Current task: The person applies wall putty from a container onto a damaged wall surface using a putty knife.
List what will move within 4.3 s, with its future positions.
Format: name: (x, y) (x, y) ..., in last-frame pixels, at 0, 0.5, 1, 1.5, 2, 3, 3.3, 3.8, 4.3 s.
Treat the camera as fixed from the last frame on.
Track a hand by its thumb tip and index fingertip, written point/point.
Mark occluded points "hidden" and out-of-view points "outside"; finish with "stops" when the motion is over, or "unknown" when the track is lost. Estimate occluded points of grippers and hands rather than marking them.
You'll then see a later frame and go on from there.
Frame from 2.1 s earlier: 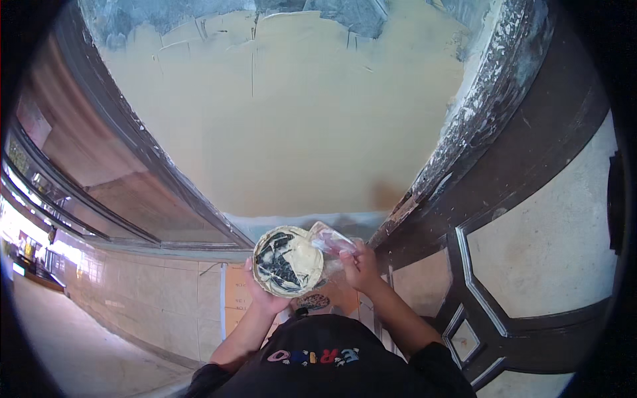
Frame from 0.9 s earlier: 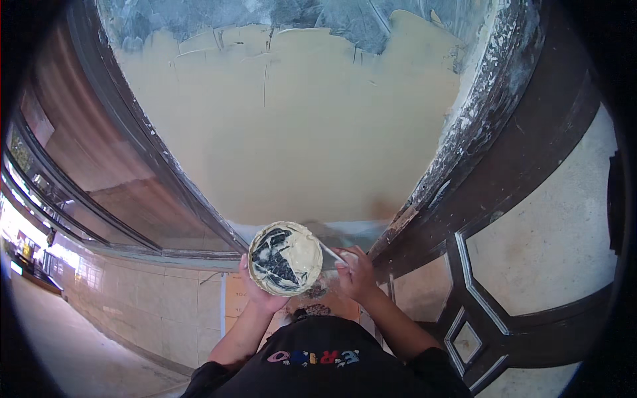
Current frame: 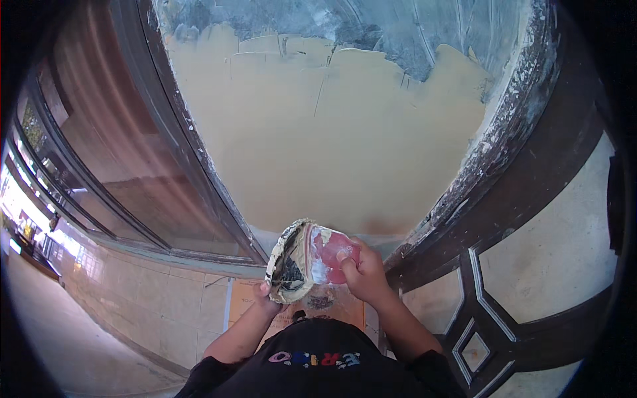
round putty container: (291, 262) (288, 262) (290, 258) (294, 255) (273, 263) (265, 256) stops
red putty scraper: (332, 255) (316, 257) (312, 262) (349, 221) (436, 97) (430, 118) (427, 118) (455, 80) (435, 107)
left hand: (261, 277)/(289, 248) (264, 283)/(291, 260) (262, 255)/(294, 244) (250, 247)/(290, 234) (228, 256)/(265, 242) (226, 241)/(261, 234) (230, 240)/(264, 237) stops
right hand: (341, 256)/(339, 242) (321, 259)/(322, 255) (320, 258)/(318, 254) (363, 225)/(352, 217) (432, 134)/(426, 101) (422, 147)/(417, 114) (424, 153)/(420, 117) (449, 125)/(450, 84) (424, 135)/(429, 106)

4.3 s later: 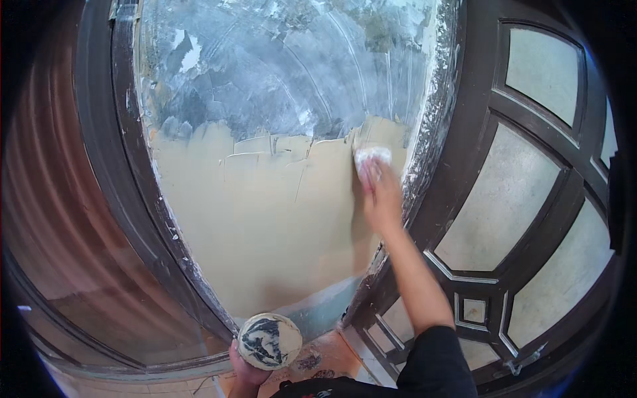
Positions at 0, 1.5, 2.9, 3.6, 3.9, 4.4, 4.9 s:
round putty container: (270, 341) (271, 349) (311, 345) (323, 333) (331, 328) (335, 326) (317, 324)
red putty scraper: (372, 164) (330, 294) (333, 260) (356, 279) (366, 281) (366, 288) (370, 287)
left hand: (234, 338)/(261, 326) (232, 349)/(258, 332) (282, 352)/(295, 333) (302, 351)/(307, 332) (315, 345)/(314, 328) (320, 343)/(319, 326) (303, 347)/(300, 328)
right hand: (369, 187)/(368, 165) (344, 297)/(335, 287) (332, 274)/(326, 267) (366, 278)/(357, 274) (376, 281)/(367, 278) (375, 289)/(365, 286) (374, 288)/(367, 284)

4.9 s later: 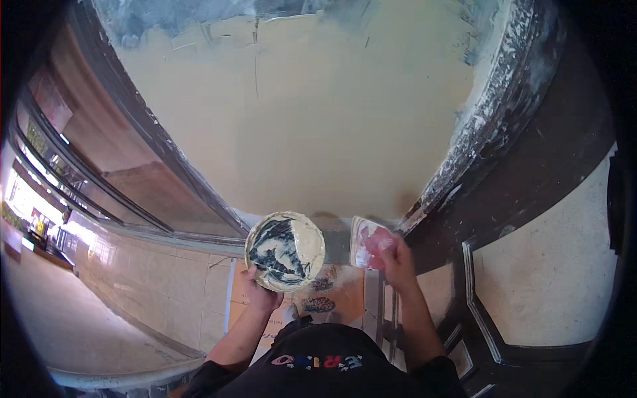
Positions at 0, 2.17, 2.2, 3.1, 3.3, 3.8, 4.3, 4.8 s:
round putty container: (285, 251) (297, 249) (298, 249) (261, 241) (256, 241) (248, 243) (247, 243) (259, 250)
red putty scraper: (372, 245) (302, 258) (298, 259) (398, 137) (362, 45) (340, 28) (326, 94) (357, 211)
left hand: (249, 265)/(268, 246) (276, 246)/(285, 235) (275, 244)/(286, 234) (229, 236)/(253, 224) (225, 235)/(252, 223) (218, 238)/(244, 227) (218, 236)/(246, 224) (229, 242)/(258, 232)
right hand: (376, 248)/(373, 239) (308, 258)/(304, 247) (307, 258)/(302, 247) (406, 159)/(402, 130) (379, 88)/(348, 46) (342, 68)/(321, 38) (333, 128)/(314, 106) (362, 225)/(353, 212)

